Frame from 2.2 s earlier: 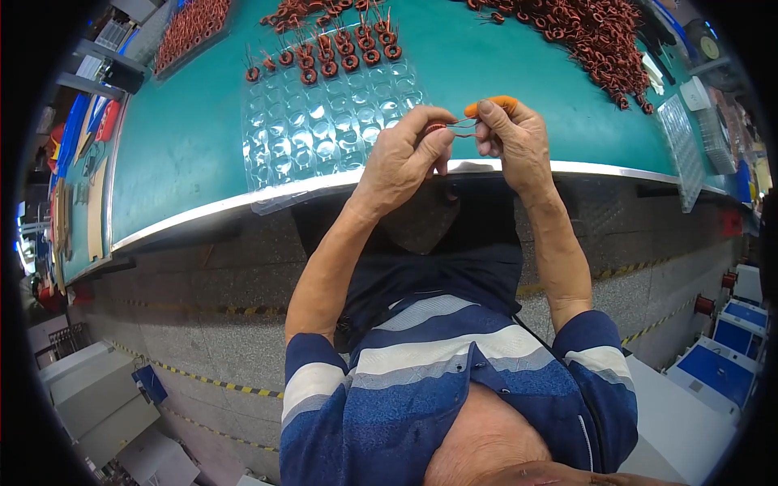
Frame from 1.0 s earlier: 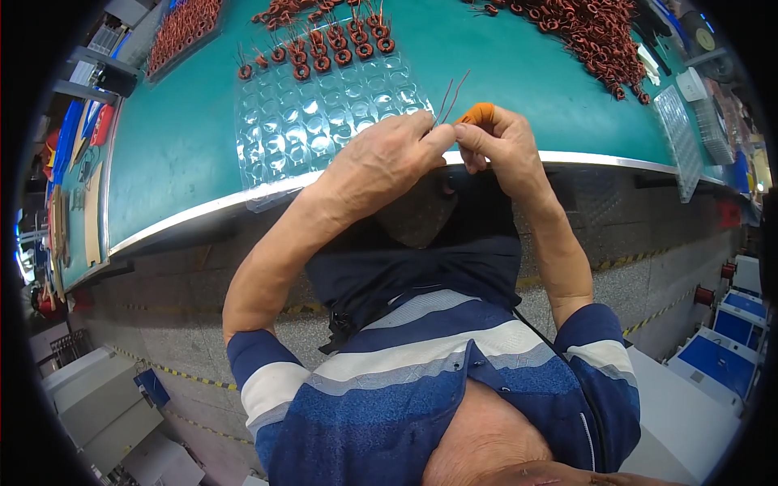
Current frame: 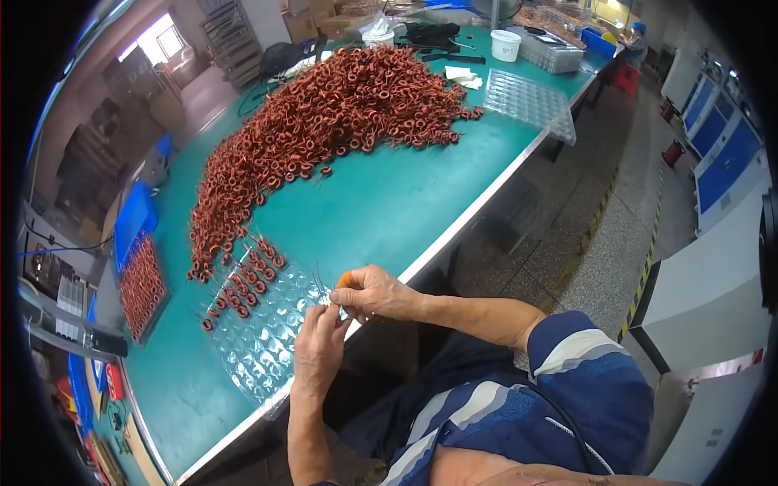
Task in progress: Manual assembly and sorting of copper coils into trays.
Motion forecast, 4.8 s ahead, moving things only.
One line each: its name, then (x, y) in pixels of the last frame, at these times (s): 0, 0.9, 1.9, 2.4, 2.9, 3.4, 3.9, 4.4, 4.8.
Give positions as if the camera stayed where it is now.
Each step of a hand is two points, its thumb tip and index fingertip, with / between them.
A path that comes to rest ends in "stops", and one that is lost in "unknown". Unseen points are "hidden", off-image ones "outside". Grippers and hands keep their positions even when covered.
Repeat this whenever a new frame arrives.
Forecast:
copper wire ring coil: (333, 311) (327, 310) (330, 306) (337, 325) (261, 351) (221, 336) (211, 322) (219, 319) (229, 324)
left hand: (344, 323)/(336, 305) (332, 312)/(321, 302) (332, 302)/(340, 289) (342, 319)/(334, 305) (263, 345)/(264, 341) (218, 336)/(218, 336) (210, 325)/(212, 323) (216, 317)/(217, 318) (223, 321)/(225, 324)
right hand: (331, 295)/(339, 304) (336, 298)/(335, 294) (337, 288)/(328, 275) (339, 284)/(339, 292) (377, 259)/(378, 249) stops

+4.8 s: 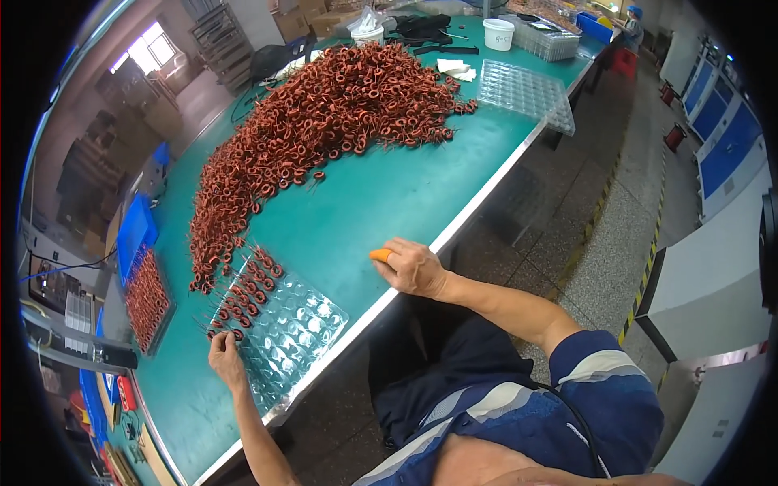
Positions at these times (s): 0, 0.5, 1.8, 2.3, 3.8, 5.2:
copper wire ring coil: (236, 335) (238, 339) (242, 348) (239, 342) (230, 319) (230, 325)
left hand: (229, 333)/(232, 335) (231, 338)/(233, 340) (236, 352)/(234, 351) (231, 346)/(233, 348) (226, 320)/(225, 322) (192, 312)/(160, 281)
right hand: (378, 262)/(381, 258) (408, 280)/(409, 275) unknown

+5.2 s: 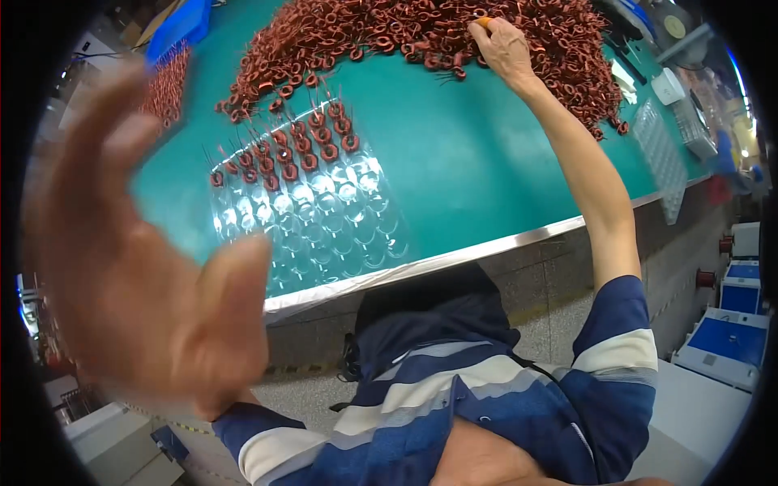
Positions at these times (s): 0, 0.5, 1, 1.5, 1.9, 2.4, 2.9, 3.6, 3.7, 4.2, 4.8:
copper wire ring coil: hidden (434, 148) (425, 219) (427, 226) (409, 210) (427, 222) (433, 219) (432, 241) (434, 242) (439, 250) (441, 229)
left hand: (247, 187)/(207, 100) (448, 187)/(421, 149) (441, 219)/(440, 202) (414, 216)/(425, 213) (409, 210)/(412, 197) (438, 222)/(432, 202) (447, 227)/(450, 208) (428, 235)/(444, 222) (436, 239)/(448, 225) (449, 249)/(456, 235) (442, 243)/(440, 219)
right hand: (484, 33)/(488, 29) (474, 118)/(458, 129) (439, 200)/(434, 189) (439, 223)/(447, 214) (441, 198)/(436, 183) (461, 202)/(446, 206) (469, 215)/(467, 170) (465, 215)/(453, 217) (463, 220)/(456, 218) (462, 228)/(459, 214) (456, 227)/(449, 231)

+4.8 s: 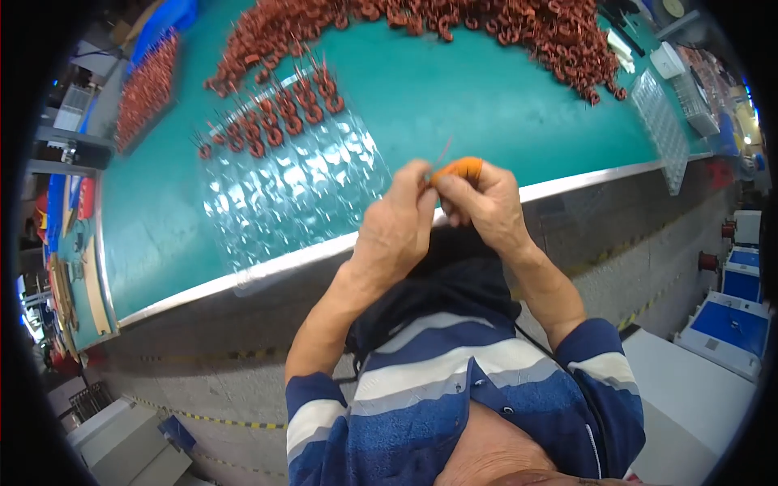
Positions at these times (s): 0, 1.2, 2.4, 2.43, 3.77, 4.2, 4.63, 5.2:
copper wire ring coil: (427, 182) (389, 188) (374, 159) (376, 154) (248, 157) (247, 163) stops
copper wire ring coil: hidden hidden hidden hidden hidden (445, 79) (393, 154) (419, 168)
left hand: (429, 197)/(425, 172) (397, 206)/(396, 191) (388, 156)/(388, 130) (390, 156)/(392, 133) (240, 154)/(237, 153) (297, 151)/(292, 135) (382, 137)/(411, 140) (439, 178)/(426, 153)
right hand: (443, 179)/(436, 185) (411, 176)/(413, 183) (410, 149)/(391, 116) (410, 150)/(391, 117) outside (454, 59)/(442, 62) (437, 175)/(428, 109) (439, 149)/(434, 144)

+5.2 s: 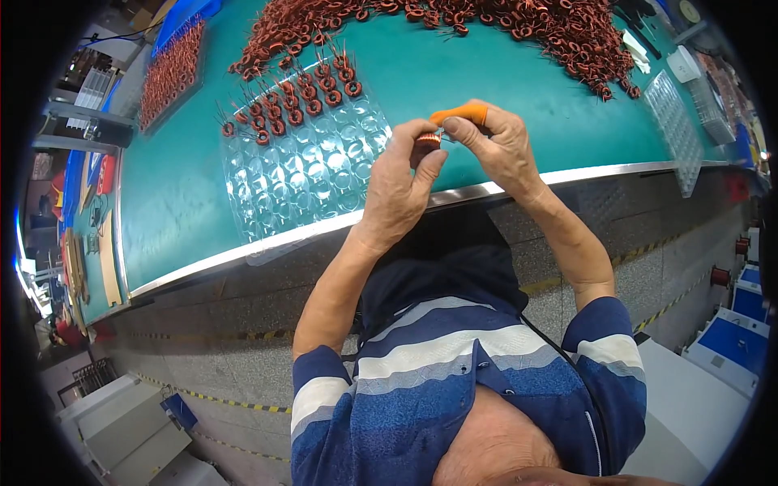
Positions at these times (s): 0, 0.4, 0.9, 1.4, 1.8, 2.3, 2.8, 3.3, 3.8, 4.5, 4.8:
copper wire ring coil: (427, 142) (408, 137) (401, 140) (410, 131) (406, 150) (404, 157) (416, 172) (409, 160) (420, 180) (387, 188) (378, 177)
left hand: (445, 153)/(433, 128) (429, 142)/(415, 121) (417, 143)/(414, 125) (428, 138)/(418, 112) (422, 155)/(413, 131) (418, 162)/(411, 140) (428, 172)/(428, 158) (421, 158)/(420, 145) (423, 192)/(421, 172) (375, 206)/(398, 189) (385, 186)/(379, 170)
right hand: (445, 124)/(442, 121) (445, 142)/(451, 138) (449, 130)/(441, 127) (449, 130)/(440, 128) (435, 143)/(413, 145) (458, 142)/(456, 133) (459, 148)/(441, 153) (465, 152)/(458, 136) (439, 166)/(432, 181) (407, 181)/(401, 189) (400, 173)/(398, 178)

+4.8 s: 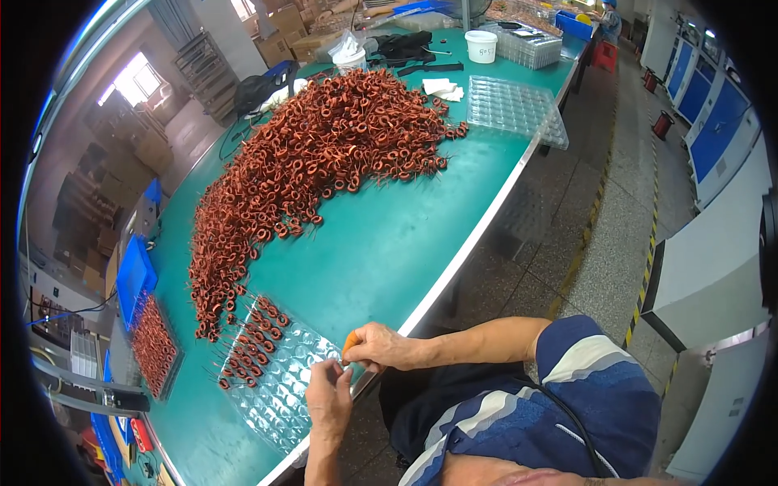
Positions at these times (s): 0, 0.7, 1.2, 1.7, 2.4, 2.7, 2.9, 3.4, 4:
copper wire ring coil: (336, 371) (343, 383) (346, 380) (348, 360) (355, 368) (359, 361) stops
left hand: (345, 372)/(333, 365) (347, 383)/(341, 374) (349, 378)/(351, 366) (351, 357)/(340, 345) (363, 365)/(350, 353) (370, 356)/(355, 348) (372, 354)/(358, 344) (376, 356)/(366, 346) (376, 359)/(361, 346)
right hand: (345, 360)/(348, 363) (345, 381)/(347, 366) (352, 376)/(340, 350) (360, 316)/(350, 303) (364, 346)/(365, 333) (370, 362)/(370, 350) (368, 357)/(366, 342) (360, 358)/(354, 344) (364, 358)/(358, 341)

